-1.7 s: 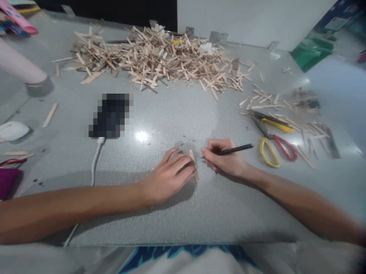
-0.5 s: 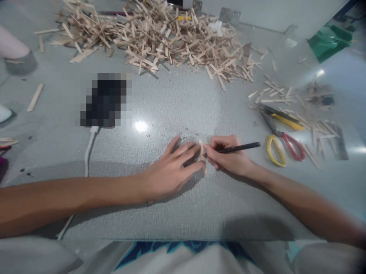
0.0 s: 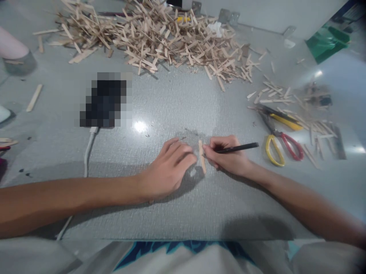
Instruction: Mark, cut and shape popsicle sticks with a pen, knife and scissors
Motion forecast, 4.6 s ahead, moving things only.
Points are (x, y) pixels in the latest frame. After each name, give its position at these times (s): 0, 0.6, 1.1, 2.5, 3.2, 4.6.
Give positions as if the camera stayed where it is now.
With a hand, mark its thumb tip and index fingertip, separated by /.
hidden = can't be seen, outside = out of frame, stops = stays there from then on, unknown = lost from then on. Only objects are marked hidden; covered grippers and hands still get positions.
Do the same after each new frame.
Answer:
left hand: (179, 162)/(194, 166) (186, 171)/(202, 167) stops

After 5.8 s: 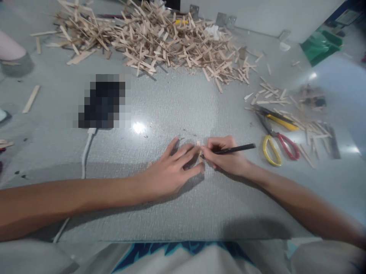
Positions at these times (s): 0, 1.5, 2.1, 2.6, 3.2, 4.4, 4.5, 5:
black pen: (229, 150) (229, 150) (229, 149) (236, 146) (183, 95) stops
wooden popsicle stick: (201, 158) (201, 158) (201, 157) (197, 161) (197, 161) (211, 132) (203, 153) (196, 150)
left hand: (184, 171)/(200, 167) (183, 171)/(201, 167) (184, 172)/(200, 168) (179, 158)/(189, 164) (185, 147)/(188, 142) (197, 137)/(194, 136) (192, 148)/(187, 152) (189, 147)/(186, 151)
right hand: (196, 150)/(214, 159) (200, 151)/(218, 157) (202, 151)/(219, 158) (206, 136)/(209, 137) (292, 99)/(277, 91) (267, 126)/(261, 123) (278, 123)/(270, 121) (280, 124)/(275, 118)

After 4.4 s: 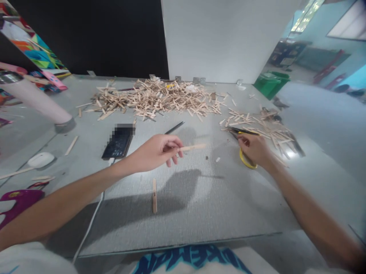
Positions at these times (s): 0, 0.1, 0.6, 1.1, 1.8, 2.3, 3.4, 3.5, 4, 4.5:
wooden popsicle stick: (192, 148) (191, 163) (188, 166) (188, 167) (188, 168) (188, 168) hidden hidden (195, 170) (198, 169)
yellow and black utility knife: (242, 132) (242, 132) (250, 133) (258, 126) (231, 141) (200, 138) (235, 152) (235, 149) (239, 150) (231, 166)
left hand: (184, 152)/(183, 153) (182, 161)/(180, 165) (183, 164)/(181, 168) (187, 159)/(179, 167) (217, 149)/(219, 138) (200, 134)/(200, 139) (219, 149)/(226, 140) (211, 148)/(220, 141) (193, 185)/(195, 173) (195, 182)/(204, 171)
right hand: (241, 140)/(237, 139) (247, 137)/(243, 136) (252, 137)/(248, 133) (259, 125)/(272, 111) (233, 141)/(250, 124) (236, 139)/(246, 124) (218, 151)/(211, 150) (221, 147)/(214, 147) (212, 156)/(213, 159) (206, 165)/(206, 166)

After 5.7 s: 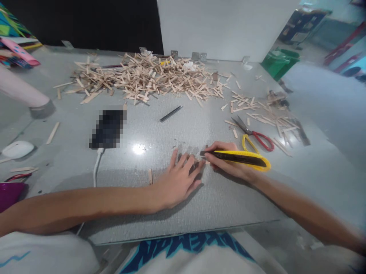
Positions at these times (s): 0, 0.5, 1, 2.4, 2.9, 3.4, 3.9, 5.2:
wooden popsicle stick: (197, 160) (199, 162) (200, 168) (204, 157) stops
yellow and black utility knife: (237, 157) (240, 158) (243, 154) (241, 161) (241, 160) (240, 164) stops
left hand: (200, 180)/(204, 161) (199, 184)/(199, 165) (196, 177)/(201, 174) (199, 179)/(212, 162) (199, 178)/(212, 162) (203, 189)/(214, 163) (202, 187)/(212, 163) (201, 184)/(213, 161)
right hand: (205, 156)/(205, 155) (206, 152)/(208, 154) (209, 147)/(212, 152) (206, 151)/(211, 157) (206, 152)/(210, 157) (207, 152)/(212, 160) (208, 153)/(213, 162) (207, 153)/(211, 159)

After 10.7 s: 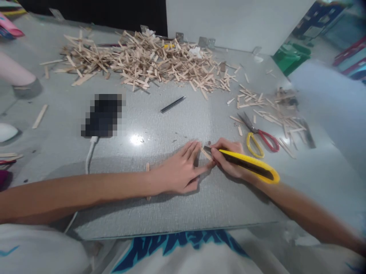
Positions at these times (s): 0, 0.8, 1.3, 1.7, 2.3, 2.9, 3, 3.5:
wooden popsicle stick: (204, 152) (205, 152) (204, 152) (201, 151) (190, 150) (192, 143) (193, 147) (193, 152)
yellow and black utility knife: (245, 163) (244, 162) (247, 166) (264, 153) (235, 152) (224, 142) (226, 152) (222, 153)
left hand: (197, 180)/(215, 162) (198, 181)/(213, 162) (197, 181)/(214, 161) (196, 177)/(212, 160) (179, 149)/(188, 145) (184, 146)/(183, 149) (185, 148)/(182, 153) (187, 150)/(182, 157)
right hand: (211, 148)/(215, 156) (210, 148)/(214, 156) (212, 151)/(217, 160) (221, 142)/(221, 149) (223, 144)/(240, 148) (229, 145)/(228, 152) (222, 152)/(225, 155) (220, 157)/(216, 157)

